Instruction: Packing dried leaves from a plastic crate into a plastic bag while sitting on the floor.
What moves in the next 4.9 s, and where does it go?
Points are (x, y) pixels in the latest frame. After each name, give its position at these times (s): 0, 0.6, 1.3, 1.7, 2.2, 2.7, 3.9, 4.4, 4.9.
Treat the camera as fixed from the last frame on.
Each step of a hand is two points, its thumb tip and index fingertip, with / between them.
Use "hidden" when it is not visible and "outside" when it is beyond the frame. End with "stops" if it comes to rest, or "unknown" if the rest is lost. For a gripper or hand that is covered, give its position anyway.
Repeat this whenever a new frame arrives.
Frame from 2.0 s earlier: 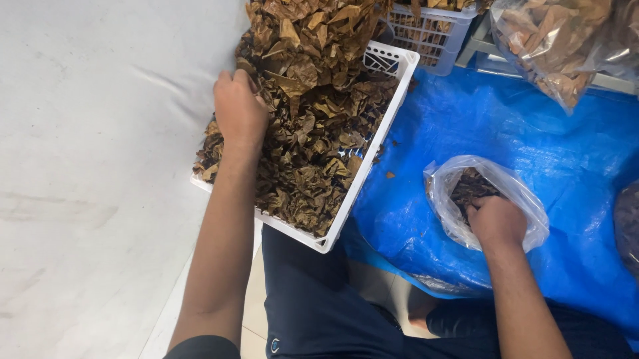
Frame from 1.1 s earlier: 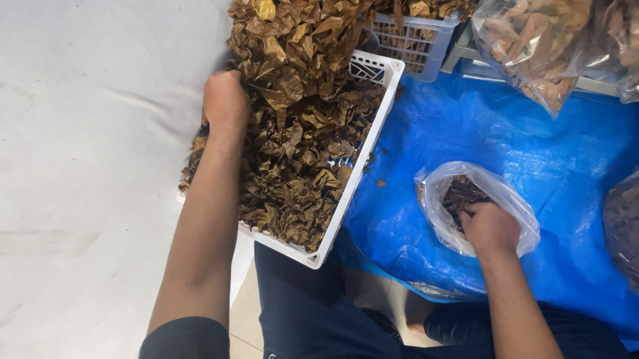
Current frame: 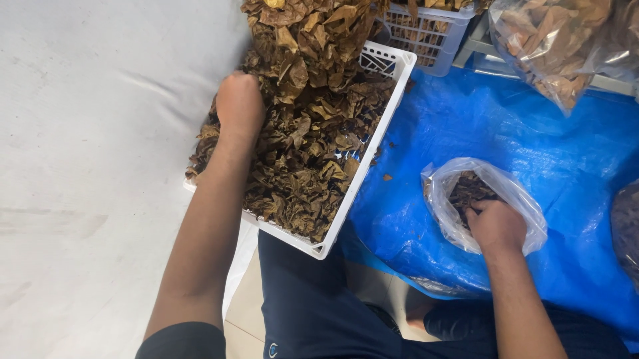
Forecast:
handful of dried brown leaves: hidden hidden hidden (258, 80) (298, 54) (308, 95) (491, 195) hidden hidden
left hand: (246, 90)/(247, 89) (251, 107)/(253, 105) (244, 98)/(246, 99) (248, 82)/(245, 76) (310, 84)/(305, 55) (319, 114)/(321, 116) (488, 180)/(484, 179) (505, 192)/(486, 192) (483, 173)/(481, 173)
right hand: (471, 213)/(475, 209) (470, 212)/(474, 208) (471, 214)/(476, 209) (470, 212)/(473, 208) (470, 209)/(471, 205) (472, 208)/(474, 203) (477, 213)/(491, 197) (488, 199)/(489, 197) (492, 202)/(491, 194)

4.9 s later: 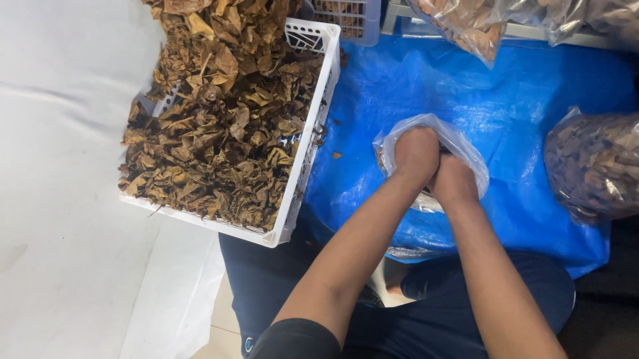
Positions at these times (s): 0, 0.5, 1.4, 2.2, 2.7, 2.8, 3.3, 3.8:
small translucent plastic bag: (430, 163) (430, 162) (432, 168) (441, 172) (437, 170) stops
handful of dried brown leaves: hidden hidden hidden hidden hidden (202, 94) (190, 97) (190, 86)
left hand: (426, 139)/(425, 140) (429, 145)/(428, 149) (421, 145)/(421, 150) (411, 170)/(412, 161) (226, 111)/(232, 111) (213, 121)/(214, 111) (206, 123)/(209, 120) (181, 107)/(188, 79)
right hand: (434, 166)/(434, 158) (433, 165)/(433, 163) (426, 183)/(426, 170) (431, 174)/(432, 178) (426, 170)/(431, 173) stops

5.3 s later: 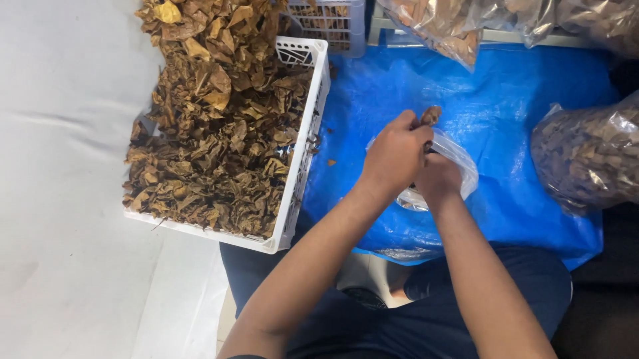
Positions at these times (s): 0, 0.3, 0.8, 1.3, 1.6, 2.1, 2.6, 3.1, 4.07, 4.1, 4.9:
small translucent plastic bag: (427, 170) (418, 167) (421, 169) (427, 169) (425, 170) (415, 177) (411, 175) (415, 178) (412, 168) (413, 167) (413, 177)
handful of dried brown leaves: (429, 122) (411, 150) (420, 161) hidden hidden hidden hidden hidden hidden hidden hidden
left hand: (421, 146)/(428, 140) (407, 165)/(412, 163) (420, 157)/(410, 155) (416, 167)/(411, 166) (411, 175)/(406, 171) (394, 180)/(385, 176) (397, 165)/(390, 166) (407, 160)/(407, 164) (411, 161)/(408, 159) (411, 162)/(408, 159) (401, 169)/(404, 165)
right hand: (420, 171)/(419, 171) (424, 174)/(417, 163) (409, 195)/(413, 163) (428, 178)/(425, 172) (424, 175)/(423, 171) (407, 189)/(412, 182) (404, 192)/(413, 182) (413, 179)/(417, 177) (419, 212)/(418, 204) (419, 213)/(418, 205) (414, 184)/(417, 170)

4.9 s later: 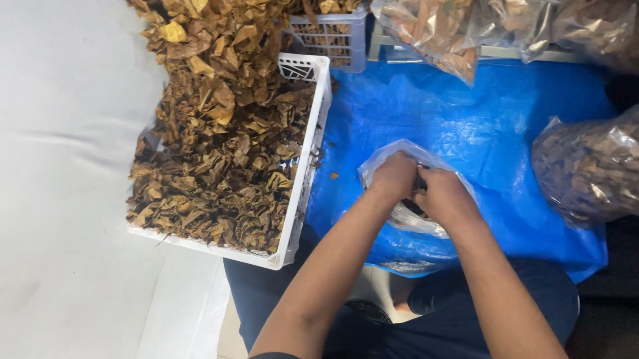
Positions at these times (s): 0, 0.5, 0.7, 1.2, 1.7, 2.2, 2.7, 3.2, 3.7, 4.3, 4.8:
handful of dried brown leaves: hidden hidden hidden (257, 207) (256, 213) (245, 205) (317, 142) (411, 165) (408, 182) hidden hidden
left hand: (403, 180)/(406, 175) (412, 181)/(414, 184) (390, 177)/(399, 172) (258, 239)/(259, 212) (252, 233)/(259, 216) (233, 215)/(241, 200) (307, 177)/(317, 159) (400, 173)/(398, 176) (398, 184)/(396, 187) (408, 178)/(403, 173) (406, 186)/(404, 186)
right hand: (416, 195)/(419, 180) (409, 190)/(413, 192) (409, 190)/(409, 190) (407, 190)/(403, 182) (405, 191)/(402, 183) (404, 189)/(401, 184) (403, 187)/(400, 183) (409, 191)/(408, 186) (409, 187)/(403, 175) (411, 188)/(407, 174) (418, 194)/(419, 189)

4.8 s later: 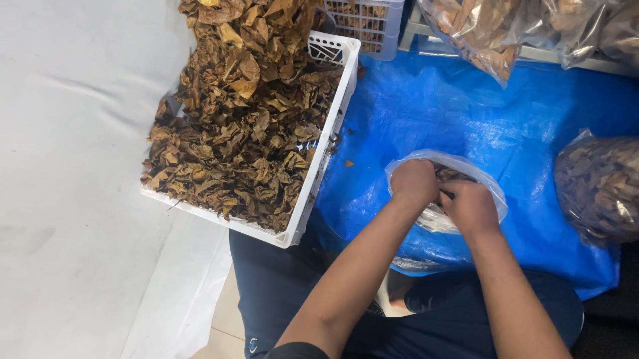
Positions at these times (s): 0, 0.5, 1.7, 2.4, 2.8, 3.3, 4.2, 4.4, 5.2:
handful of dried brown leaves: hidden hidden (228, 189) (228, 189) (228, 189) (232, 181) (216, 171) (227, 171) (441, 183)
left hand: (425, 182)/(423, 182) (426, 192)/(415, 185) (239, 209)/(225, 185) (251, 206)/(233, 177) (264, 203)/(244, 179) (238, 195)/(233, 170) (218, 174)/(218, 158) (231, 169)/(233, 156) (426, 183)/(436, 180)
right hand: (437, 192)/(438, 187) (425, 199)/(430, 198) (424, 201)/(425, 194) (425, 200)/(425, 192) (426, 199)/(426, 191) (424, 199)/(425, 192) (423, 199)/(425, 191) (426, 198)/(424, 193) (426, 194)/(429, 192)

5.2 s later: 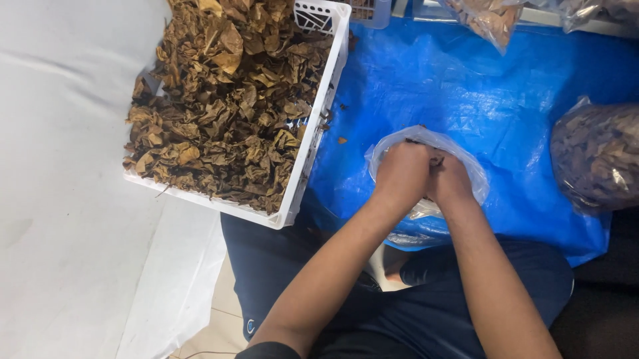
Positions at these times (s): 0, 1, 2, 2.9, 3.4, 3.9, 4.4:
left hand: (420, 161)/(430, 158) (413, 161)/(414, 163) (404, 155)/(404, 158) (361, 175)/(363, 164) (159, 187)/(165, 155) (183, 166)/(169, 144) (166, 161)/(163, 139)
right hand: (420, 172)/(423, 170) (425, 176)/(415, 174) (415, 184)/(407, 164) (412, 170)/(409, 161) (414, 166)/(411, 156) stops

